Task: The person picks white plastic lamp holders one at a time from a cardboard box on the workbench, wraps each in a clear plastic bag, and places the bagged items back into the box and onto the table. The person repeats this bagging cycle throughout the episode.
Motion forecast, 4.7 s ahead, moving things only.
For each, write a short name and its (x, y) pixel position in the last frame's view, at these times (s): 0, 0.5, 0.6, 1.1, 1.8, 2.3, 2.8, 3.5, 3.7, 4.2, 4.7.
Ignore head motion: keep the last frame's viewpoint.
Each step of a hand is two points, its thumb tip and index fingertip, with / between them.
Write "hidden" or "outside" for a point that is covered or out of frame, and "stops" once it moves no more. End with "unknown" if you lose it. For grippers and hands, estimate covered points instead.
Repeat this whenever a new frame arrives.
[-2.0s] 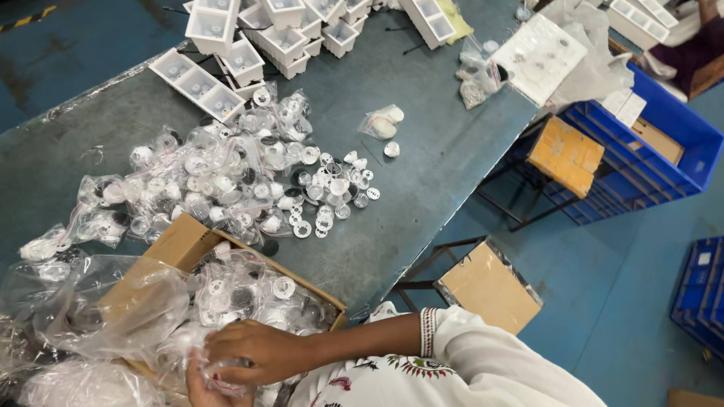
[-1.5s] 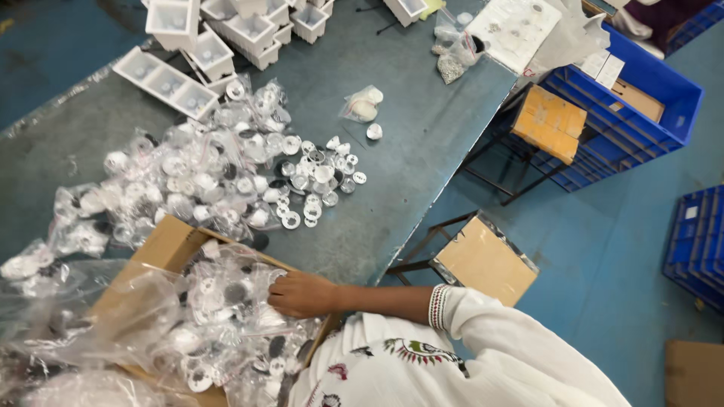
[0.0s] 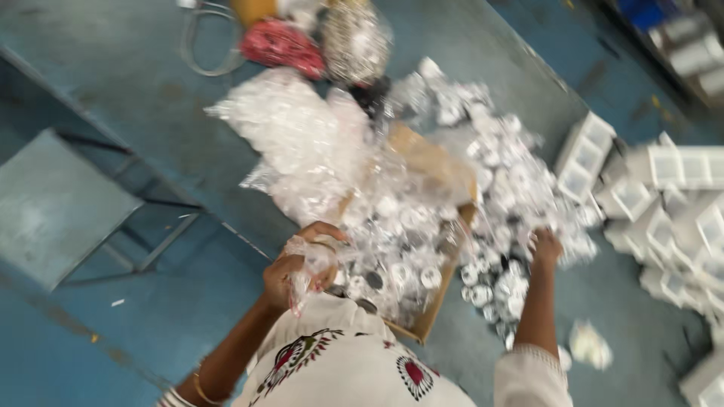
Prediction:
bunch of empty clear zip bags: (308, 269) (317, 265) (307, 266) (410, 267) (381, 268) (370, 277) (374, 288) (390, 264) (415, 285) (367, 248) (364, 258)
small clear zip bag of lamp parts: hidden (524, 233) (522, 234) (445, 278) (416, 258) (410, 262) (405, 270) (417, 268) (437, 291) (487, 298) (485, 293)
left hand: (310, 261)/(348, 240) (319, 244)/(329, 251) (321, 246)/(320, 254) (425, 279)/(435, 266) (399, 263)/(399, 261) (393, 270)/(396, 269) (394, 286)/(392, 285) (403, 263)/(398, 254) (438, 284)/(431, 276) (388, 233)/(385, 233) (386, 238)/(385, 241)
right hand: (540, 217)/(547, 213) (542, 208)/(536, 206) (553, 210)/(542, 209) (457, 286)/(449, 281) (423, 269)/(405, 272) (414, 276)/(404, 277) (412, 284)/(403, 289) (430, 302)/(435, 301) (446, 297)/(437, 281) (504, 319)/(494, 302) (507, 303)/(498, 299)

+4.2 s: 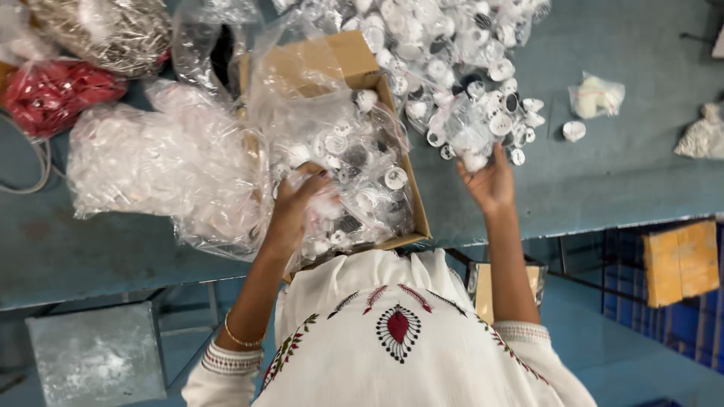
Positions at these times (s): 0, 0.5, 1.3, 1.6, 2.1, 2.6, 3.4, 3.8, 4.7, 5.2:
bunch of empty clear zip bags: (321, 203) (327, 213) (325, 211) (327, 206) (334, 203) (341, 200) (342, 205) (334, 201) (352, 209) (344, 203)
small clear zip bag of lamp parts: (471, 136) (468, 131) (462, 121) (471, 123) (492, 106) (494, 111) hidden hidden hidden hidden
small clear zip bag of lamp parts: hidden hidden hidden hidden hidden hidden hidden (444, 75) (381, 205) (378, 203)
left hand: (325, 177)/(326, 176) (329, 181)/(333, 182) (326, 181)/(331, 180) (326, 179)/(333, 179) (333, 177)/(338, 177) (341, 174)/(342, 168) (344, 182)/(340, 168) (337, 189)/(338, 167) (372, 207)/(369, 199) (360, 199)/(362, 190)
right hand: (498, 142)/(480, 134) (493, 123)/(484, 125) (488, 107)/(491, 115) (497, 100)/(504, 108) (527, 95)/(537, 98) (543, 105)/(544, 112) (410, 118)/(405, 124) (433, 63)/(437, 59) (386, 201)/(381, 195) (382, 192)/(378, 184)

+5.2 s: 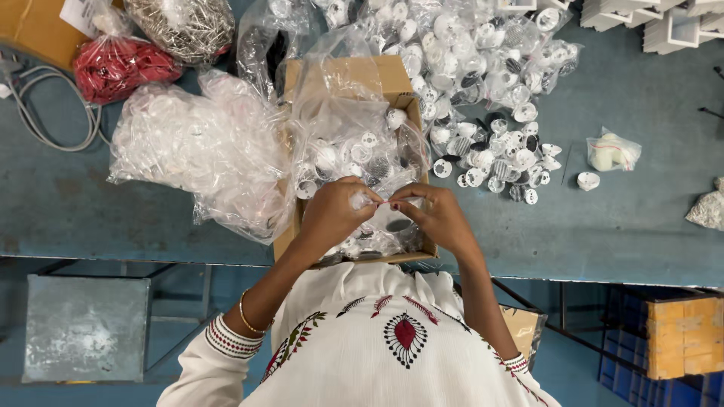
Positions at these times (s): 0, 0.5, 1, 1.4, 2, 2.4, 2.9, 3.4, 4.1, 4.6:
bunch of empty clear zip bags: (360, 209) (373, 229) (357, 210) (379, 221) (382, 226) (283, 188) (275, 185) (286, 187) (319, 194) (304, 199)
small clear zip bag of lamp parts: (391, 215) (393, 193) (393, 195) (419, 203) (419, 190) (505, 132) (508, 120) (524, 109) (349, 150) hidden
left hand: (375, 208)/(379, 200) (391, 209)/(394, 205) (356, 185)/(366, 189) (389, 196)/(390, 193) (385, 195)/(388, 194) (272, 152)/(273, 158) (259, 148)/(262, 158) (292, 154)/(291, 139) (323, 186)/(320, 174) (298, 176)/(299, 164)
right hand: (397, 205)/(395, 197) (400, 196)/(396, 202) (420, 207)/(423, 212) (427, 179)/(401, 177) (436, 174)/(403, 166) (534, 125)/(521, 121) (544, 105)/(535, 107) (566, 104)/(557, 105) (434, 68)/(462, 32) (449, 64)/(461, 54)

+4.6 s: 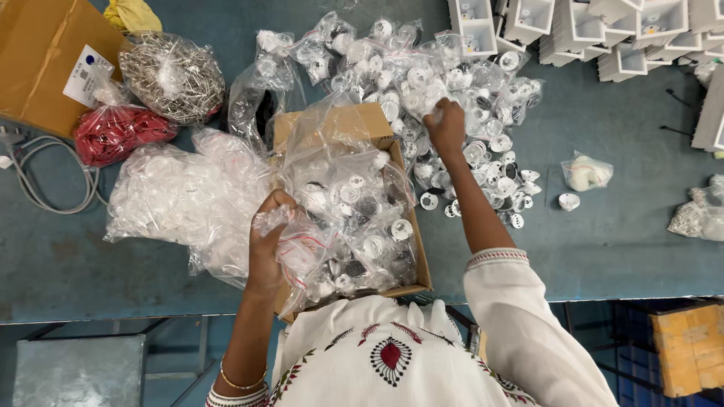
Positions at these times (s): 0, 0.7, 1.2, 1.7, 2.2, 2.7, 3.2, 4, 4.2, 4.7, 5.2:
bunch of empty clear zip bags: (296, 244) (372, 243) (354, 244) (359, 254) (358, 260) (382, 256) (344, 226) (320, 222) (316, 220) (316, 226) (325, 225)
small clear zip bag of lamp parts: (425, 99) (428, 190) (384, 222) (382, 245) (383, 244) (398, 222) (458, 178) (487, 157) (485, 150) (496, 134) (490, 152)
left hand: (290, 223)/(290, 211) (388, 215)/(392, 203) (365, 232)/(361, 227) (373, 235)/(371, 234) (360, 231)/(369, 230) (384, 225)/(389, 219) (340, 206)/(341, 207) (303, 196)/(302, 191) (300, 195)/(298, 188) (301, 200)/(300, 199) (313, 199)/(312, 198)
right hand: (425, 105)/(434, 96) (462, 191)/(444, 173) (397, 222)/(398, 218) (384, 233)/(382, 233) (389, 231)/(386, 242) (402, 215)/(386, 215) (491, 171)/(466, 167) (505, 150)/(502, 151) (527, 142)/(520, 149) (541, 138)/(536, 143) (520, 158)/(524, 153)

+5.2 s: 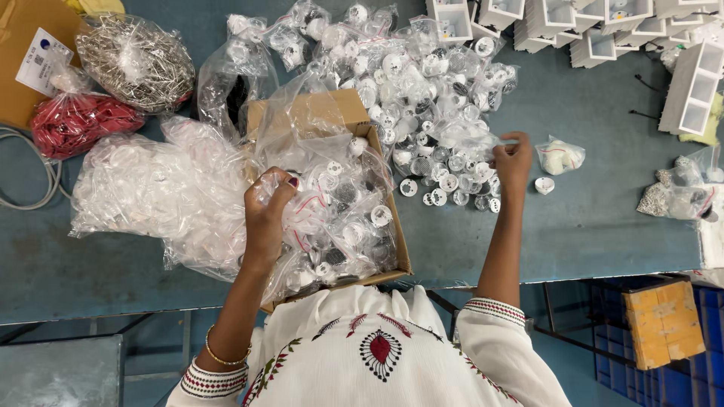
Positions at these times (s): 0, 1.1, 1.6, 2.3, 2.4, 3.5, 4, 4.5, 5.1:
bunch of empty clear zip bags: (303, 213) (305, 213) (309, 209) (319, 215) (319, 219) (344, 224) (333, 236) (333, 247) (337, 237)
small clear zip bag of lamp parts: (468, 138) (452, 156) (456, 147) hidden hidden hidden hidden hidden hidden
small clear zip bag of lamp parts: hidden hidden hidden (386, 134) (387, 133) (372, 181) (353, 201) (354, 217) (368, 205)
left hand: (290, 187)/(289, 186) (292, 188)/(292, 183) (303, 186)/(303, 182) (318, 205)/(316, 192) (318, 210)/(320, 195) (360, 218)/(357, 205) (347, 220)/(347, 214) (346, 227)/(348, 224) (341, 217)/(339, 215)
right hand: (497, 143)/(501, 139) (478, 162)/(474, 152) (481, 163)/(469, 157) (377, 144)/(384, 113) (373, 150)/(384, 116) (405, 171)/(399, 179) (368, 197)/(364, 207) (354, 212)/(351, 223) (389, 198)/(374, 200)

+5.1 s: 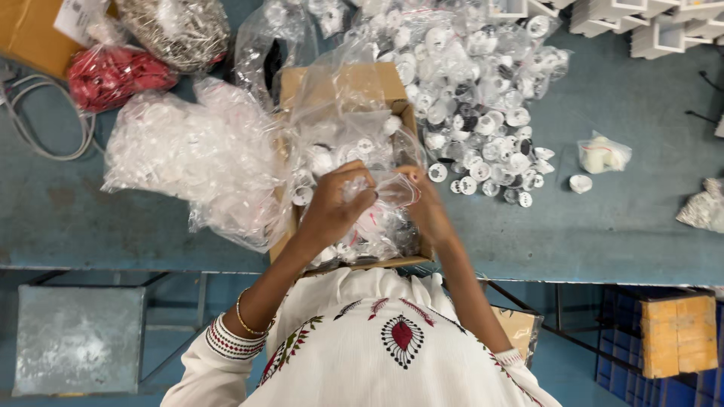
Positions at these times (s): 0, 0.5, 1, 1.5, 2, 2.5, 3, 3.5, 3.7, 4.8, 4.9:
bunch of empty clear zip bags: (364, 217) (355, 203) (333, 207) (336, 203) (334, 205) (359, 201) (339, 203) (340, 195) (331, 197) (360, 230) (357, 231)
small clear zip bag of lamp parts: (396, 188) (472, 159) (521, 151) (525, 150) (535, 146) (383, 175) hidden hidden hidden hidden hidden
small clear zip bag of lamp parts: hidden hidden hidden hidden hidden hidden hidden (440, 134) (447, 129) (380, 207) (381, 211)
left hand: (370, 197)/(367, 195) (359, 178)/(363, 181) (336, 178)/(338, 182) (339, 175)/(341, 180) (344, 178)/(347, 180) (368, 175)/(364, 163) (335, 192)/(350, 170) (329, 151)/(340, 162) (326, 160)/(326, 161) (371, 196)/(377, 197) (369, 199)/(375, 199)
right hand: (417, 182)/(401, 182) (508, 167)/(493, 155) (551, 145)/(543, 147) (553, 137)/(557, 146) (575, 142)/(576, 141) (422, 165)/(417, 165) (435, 136)/(440, 136) (433, 140)/(438, 138) (448, 124)/(452, 124) (380, 210)/(376, 199) (381, 212)/(374, 203)

